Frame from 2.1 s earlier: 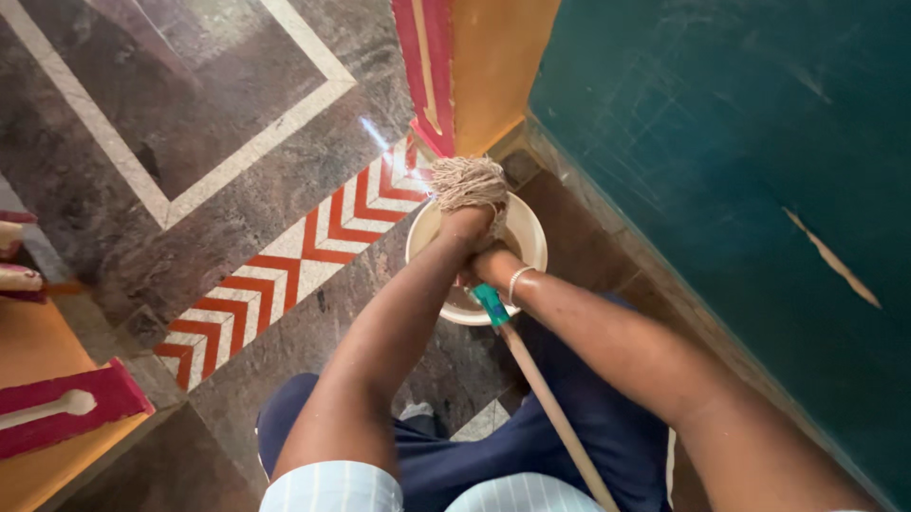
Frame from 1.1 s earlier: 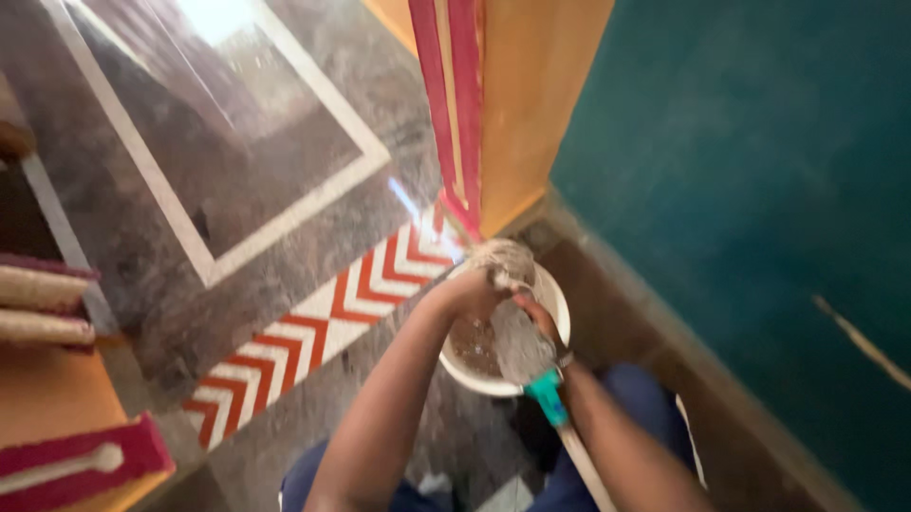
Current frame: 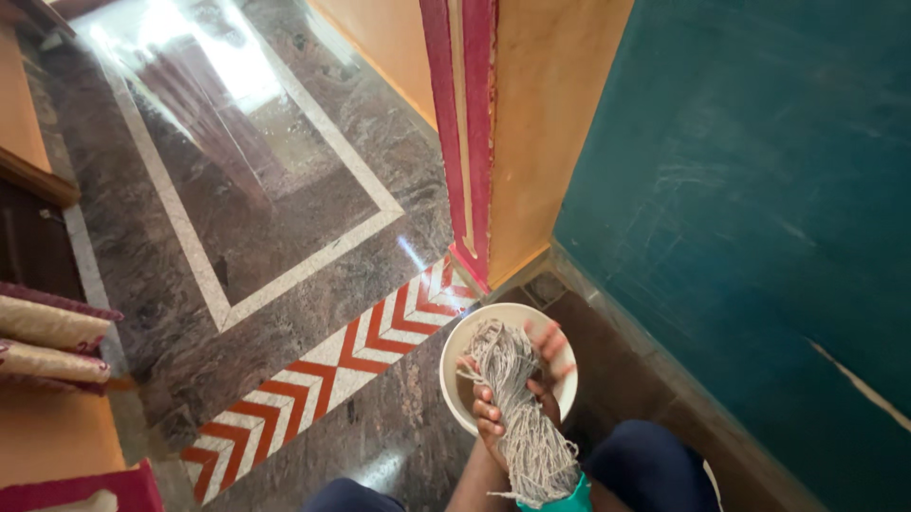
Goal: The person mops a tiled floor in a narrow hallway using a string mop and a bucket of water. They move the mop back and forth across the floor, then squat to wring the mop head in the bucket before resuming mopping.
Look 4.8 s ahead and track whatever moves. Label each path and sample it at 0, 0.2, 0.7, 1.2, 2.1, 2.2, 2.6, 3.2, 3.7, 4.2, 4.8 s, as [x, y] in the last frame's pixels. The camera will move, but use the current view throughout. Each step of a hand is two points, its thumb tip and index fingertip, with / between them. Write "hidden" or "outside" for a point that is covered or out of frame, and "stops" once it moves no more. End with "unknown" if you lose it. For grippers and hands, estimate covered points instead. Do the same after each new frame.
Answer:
string mop with wooden handle: [541, 462] [548, 464] [557, 467] [507, 467] [538, 460] [563, 457] [548, 462] [553, 474] [520, 493] [488, 463] [492, 465]
left hand: [483, 361]/[526, 329] [447, 334]/[484, 295] [495, 348]/[509, 343] [517, 344]/[511, 340] [492, 336]/[486, 330] [466, 331]/[481, 331] [458, 359]/[493, 329] [509, 361]/[521, 354] [518, 341]/[508, 337] [519, 336]/[514, 328] [507, 337]/[503, 309]
right hand: [532, 380]/[480, 386] [539, 382]/[490, 391] [527, 393]/[495, 423] [474, 399]/[482, 398] [499, 373]/[483, 396] [522, 360]/[491, 389] [536, 366]/[483, 396] [518, 452]/[489, 459] [476, 414]/[469, 414] [473, 389]/[481, 384] [477, 395]/[485, 388]

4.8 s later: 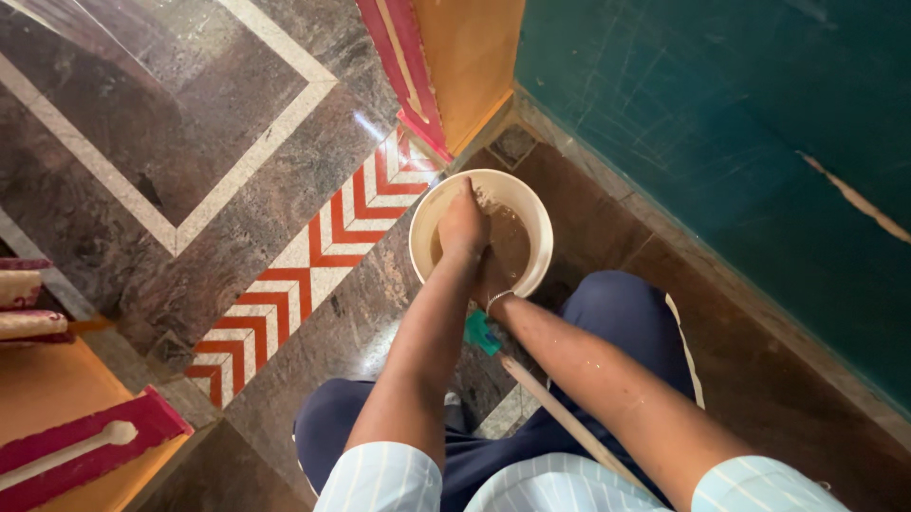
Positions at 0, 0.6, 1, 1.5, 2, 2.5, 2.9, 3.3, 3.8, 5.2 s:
string mop with wooden handle: [480, 331] [484, 344] [481, 323] [470, 303] [339, 256] [100, 384] outside outside outside outside
left hand: [475, 208]/[468, 177] [483, 189]/[478, 204] [473, 192]/[465, 188] [421, 225]/[403, 197] [222, 225]/[216, 227] outside outside outside outside outside
right hand: [455, 270]/[463, 261] [459, 275]/[464, 264] [459, 257]/[457, 247] [480, 266]/[447, 265] [389, 328]/[377, 337] [238, 478]/[285, 509] outside outside outside outside

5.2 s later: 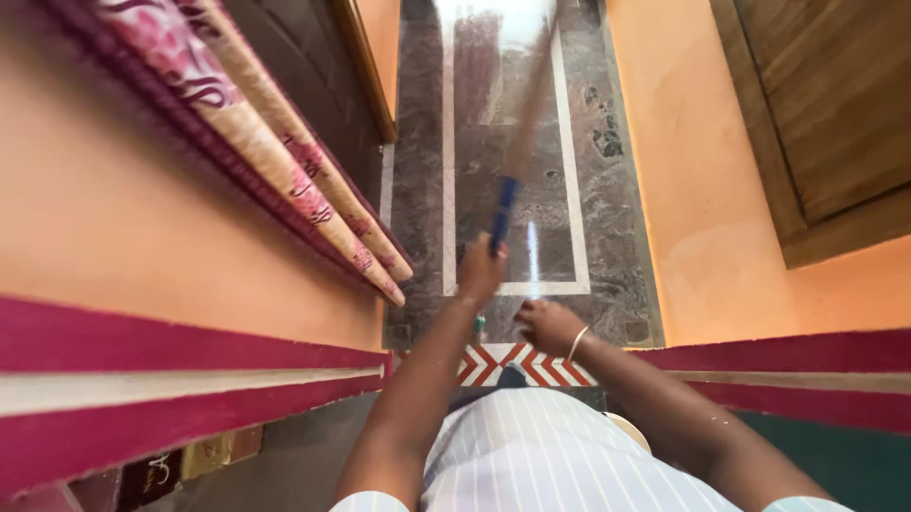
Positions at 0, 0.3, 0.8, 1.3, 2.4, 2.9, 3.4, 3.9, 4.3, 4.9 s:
string mop with wooden handle: [503, 213] [494, 241] [511, 106] [512, 21] outside outside outside outside outside outside
left hand: [503, 250]/[501, 246] [496, 185]/[496, 179] [520, 56]/[529, 41] outside outside outside outside outside outside outside
right hand: [524, 330]/[516, 318] [542, 207]/[542, 206] outside outside outside unknown

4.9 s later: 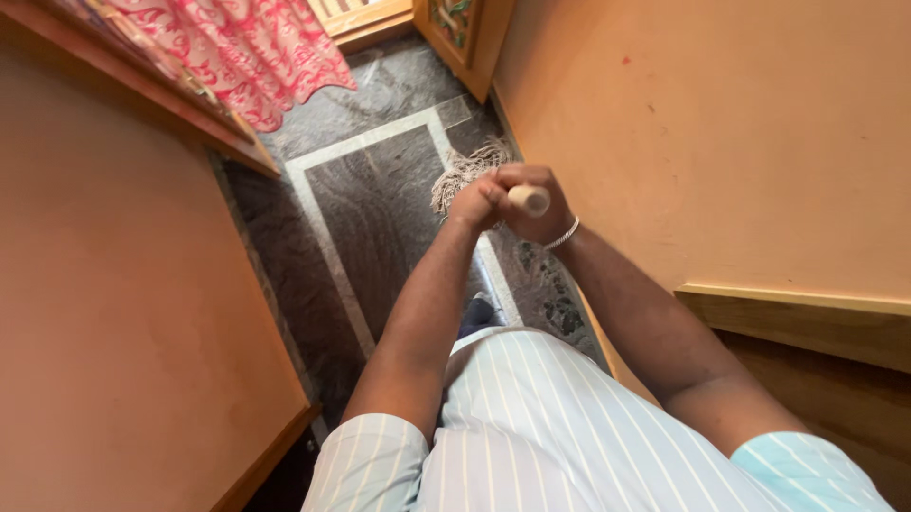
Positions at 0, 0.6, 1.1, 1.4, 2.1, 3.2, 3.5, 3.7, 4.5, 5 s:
string mop with wooden handle: [461, 182] [280, 169] [274, 34] [333, 9] outside outside outside outside outside outside
left hand: [509, 195]/[507, 192] [386, 179]/[376, 178] [399, 119]/[389, 116] [441, 116]/[431, 114] [386, 43]/[374, 55] [397, 86]/[390, 71] [418, 65]/[408, 61] [461, 25]/[449, 27] [352, 33]/[348, 23] [393, 20]/[384, 26]
right hand: [483, 188]/[506, 203] [357, 163]/[370, 159] [304, 76]/[319, 71] [350, 44]/[361, 61] outside outside outside outside outside outside

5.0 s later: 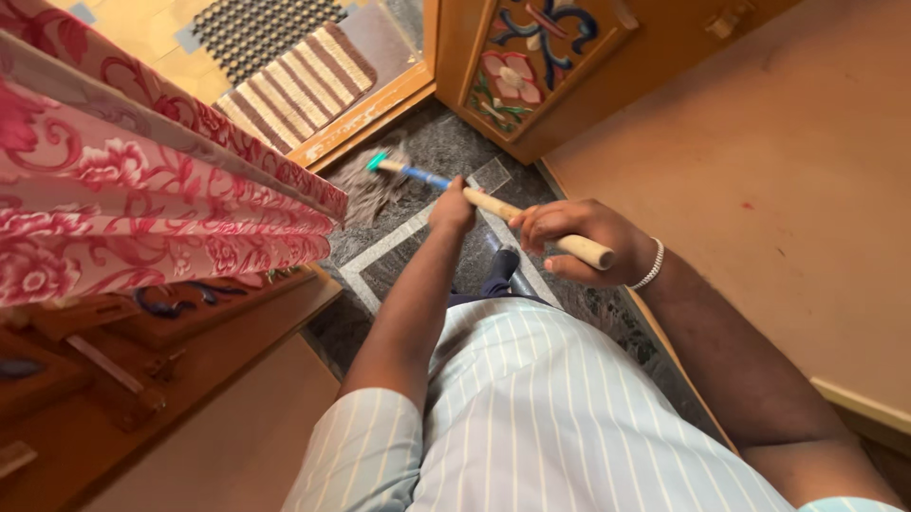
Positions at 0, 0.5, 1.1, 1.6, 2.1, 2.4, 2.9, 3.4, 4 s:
string mop with wooden handle: [380, 162] [368, 183] [358, 227] [569, 204] [633, 309] [557, 336] [490, 347] [307, 362] [350, 455]
left hand: [483, 188]/[468, 188] [481, 197]/[472, 183] [468, 242]/[461, 236] [614, 264]/[612, 253] [685, 324]/[671, 315] [617, 307]/[610, 301] [545, 290]/[541, 281] [421, 297]/[414, 299] [423, 316]/[416, 316]
right hand: [547, 267]/[542, 255] [552, 230]/[530, 220] [571, 315]/[565, 308] [767, 382]/[766, 384] [884, 437]/[870, 441] [808, 389]/[796, 397] [665, 339]/[646, 341] [497, 418]/[491, 421] [430, 377]/[436, 385]

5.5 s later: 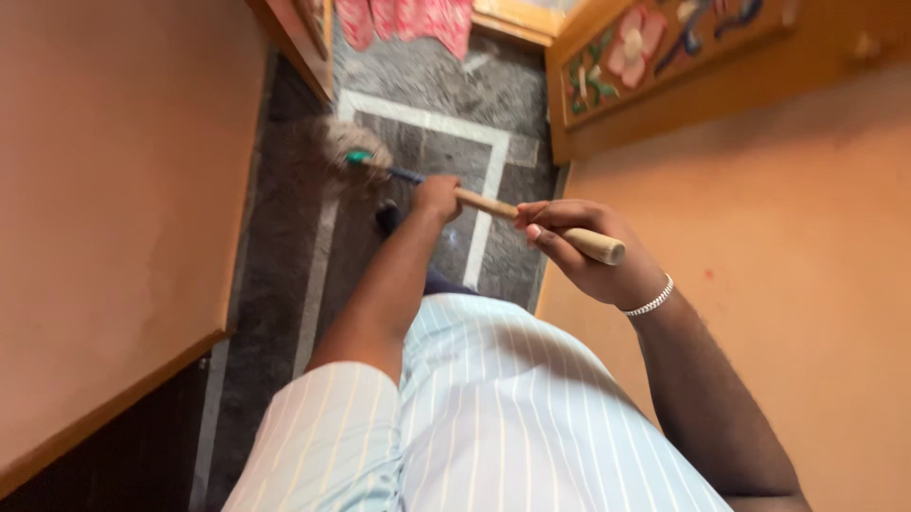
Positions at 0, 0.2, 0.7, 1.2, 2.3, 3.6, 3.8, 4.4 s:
string mop with wooden handle: [359, 158] [465, 176] [480, 244] [257, 278] [215, 374] [494, 385] [519, 417] [331, 371]
left hand: [455, 199]/[458, 195] [523, 224]/[518, 215] [565, 269]/[549, 255] [369, 278]/[346, 258] [352, 350]/[351, 340] [536, 426]/[540, 416] [553, 443]/[552, 438] [407, 369]/[404, 359]
right hand: [530, 232]/[526, 233] [600, 293]/[595, 289] [706, 317]/[677, 328] [392, 401]/[390, 381] [390, 425]/[374, 432] outside outside outside

